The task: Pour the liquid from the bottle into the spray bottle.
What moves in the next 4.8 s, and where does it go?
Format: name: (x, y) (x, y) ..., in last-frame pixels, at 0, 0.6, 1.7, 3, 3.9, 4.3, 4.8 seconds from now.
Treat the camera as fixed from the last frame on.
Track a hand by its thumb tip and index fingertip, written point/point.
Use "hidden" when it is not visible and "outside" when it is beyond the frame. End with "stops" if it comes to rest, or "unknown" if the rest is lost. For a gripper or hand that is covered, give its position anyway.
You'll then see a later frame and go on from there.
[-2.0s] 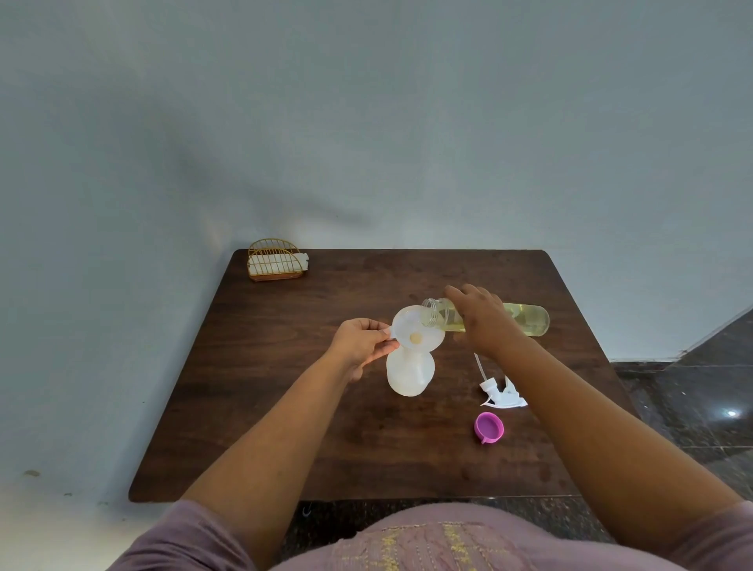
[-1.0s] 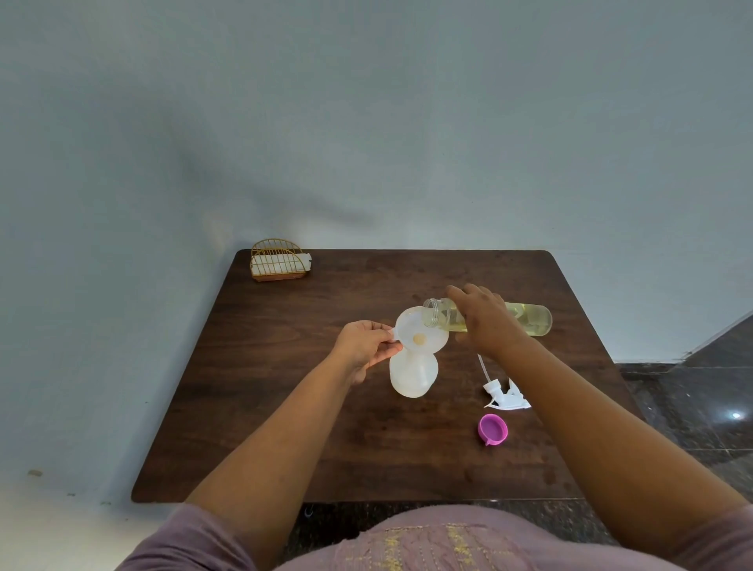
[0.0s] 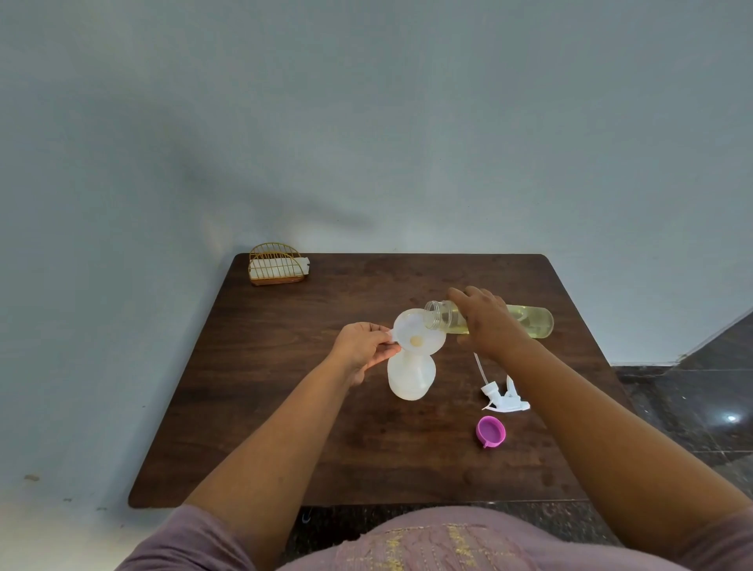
right hand: (461, 337)/(449, 301) (459, 337)/(447, 300) (461, 336)/(450, 297) (449, 330)/(437, 291) stops

